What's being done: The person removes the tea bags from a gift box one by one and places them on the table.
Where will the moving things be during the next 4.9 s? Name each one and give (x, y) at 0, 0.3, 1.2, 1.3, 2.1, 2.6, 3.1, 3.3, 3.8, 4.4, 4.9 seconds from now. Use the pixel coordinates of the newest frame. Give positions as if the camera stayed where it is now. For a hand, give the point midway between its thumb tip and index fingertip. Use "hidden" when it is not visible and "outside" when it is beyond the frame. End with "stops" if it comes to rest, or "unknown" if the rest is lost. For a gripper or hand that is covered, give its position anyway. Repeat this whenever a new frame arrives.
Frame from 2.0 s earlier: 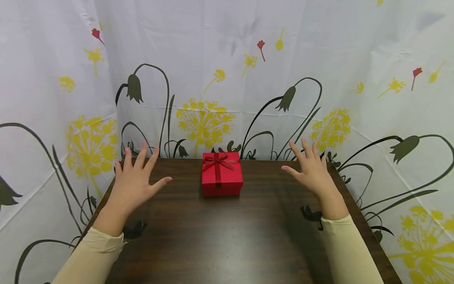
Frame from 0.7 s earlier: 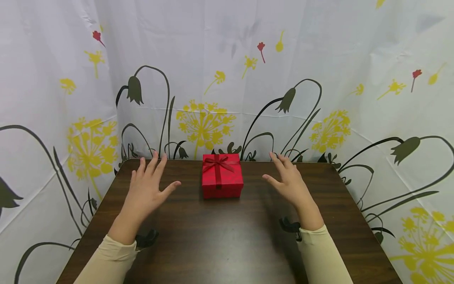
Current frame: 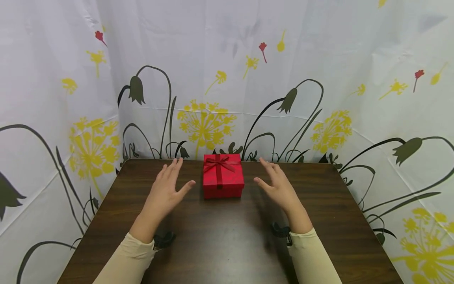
red gift box lid with ribbon bow: (223, 170) (223, 170) (223, 170) (223, 170) (223, 170) (222, 169) (222, 169) (223, 168) (222, 163) (216, 162) (211, 163)
left hand: (181, 169) (183, 170) (194, 176) (195, 177) (200, 183) (200, 181) (201, 181) (200, 180) (199, 178) (191, 178) (184, 175)
right hand: (247, 169) (241, 169) (230, 172) (230, 173) (228, 177) (228, 177) (228, 177) (229, 176) (229, 174) (224, 174) (222, 173)

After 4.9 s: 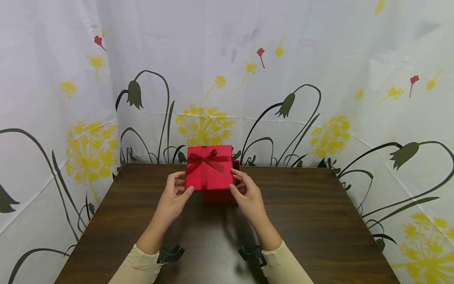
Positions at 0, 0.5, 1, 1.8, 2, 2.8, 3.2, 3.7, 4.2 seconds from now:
red gift box lid with ribbon bow: (209, 167) (196, 171) (179, 176) (166, 179) (167, 181) (166, 193) (166, 189) stops
left hand: (182, 180) (168, 185) (151, 190) (137, 194) (137, 195) (137, 199) (138, 200) (141, 198) (141, 198)
right hand: (221, 178) (209, 182) (194, 186) (177, 195) (177, 198) (175, 205) stops

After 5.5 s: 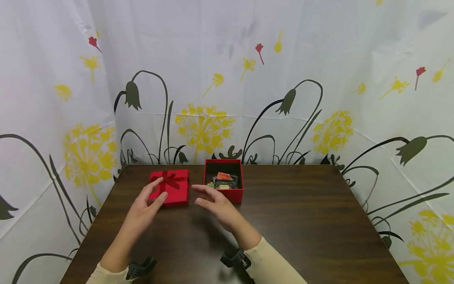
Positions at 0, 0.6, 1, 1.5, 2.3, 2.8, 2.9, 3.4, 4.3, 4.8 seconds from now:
left hand: (158, 184) (181, 171) (187, 167) (196, 165) (208, 170) stops
right hand: (187, 192) (209, 163) (212, 157) (213, 160) (217, 164) (215, 165) (214, 166) (208, 168) (214, 182) (214, 180)

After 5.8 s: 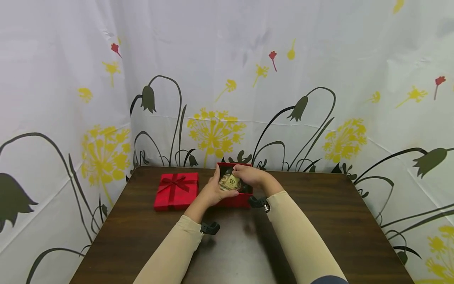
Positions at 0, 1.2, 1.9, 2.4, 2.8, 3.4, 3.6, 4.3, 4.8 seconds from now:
cream and black tea bag: (231, 182) (263, 167) (274, 174) (275, 176) (275, 183) (273, 185) (272, 184) stops
right hand: (222, 173) (257, 160) (269, 173) (269, 177) (265, 184) (261, 190) (257, 190) stops

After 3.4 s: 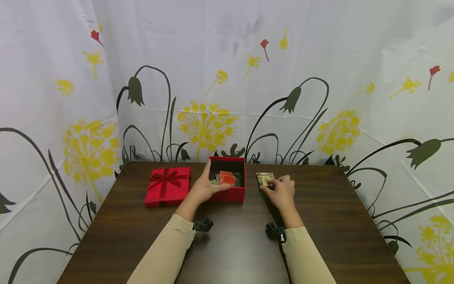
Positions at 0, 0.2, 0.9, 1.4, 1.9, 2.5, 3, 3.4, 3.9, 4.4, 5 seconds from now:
right hand: (255, 184) (250, 184) (249, 183) (249, 183) (257, 173) (250, 167) (226, 163) (222, 160) (220, 161) (213, 163) (214, 170)

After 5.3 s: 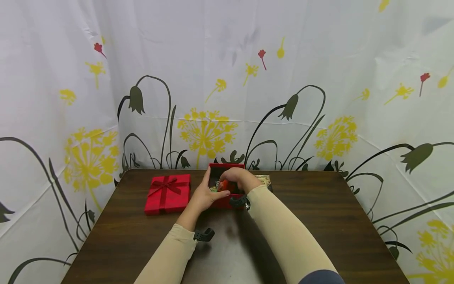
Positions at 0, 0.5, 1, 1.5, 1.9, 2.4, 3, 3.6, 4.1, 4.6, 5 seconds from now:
orange and black tea bag: (224, 185) (219, 187) (218, 186) (218, 182) (219, 178) (220, 177) (222, 172) (252, 164) (282, 165) (301, 167) (296, 171)
right hand: (212, 182) (213, 186) (213, 188) (212, 178) (212, 174) (212, 174) (216, 173) (246, 167) (276, 168) (295, 171) (291, 176)

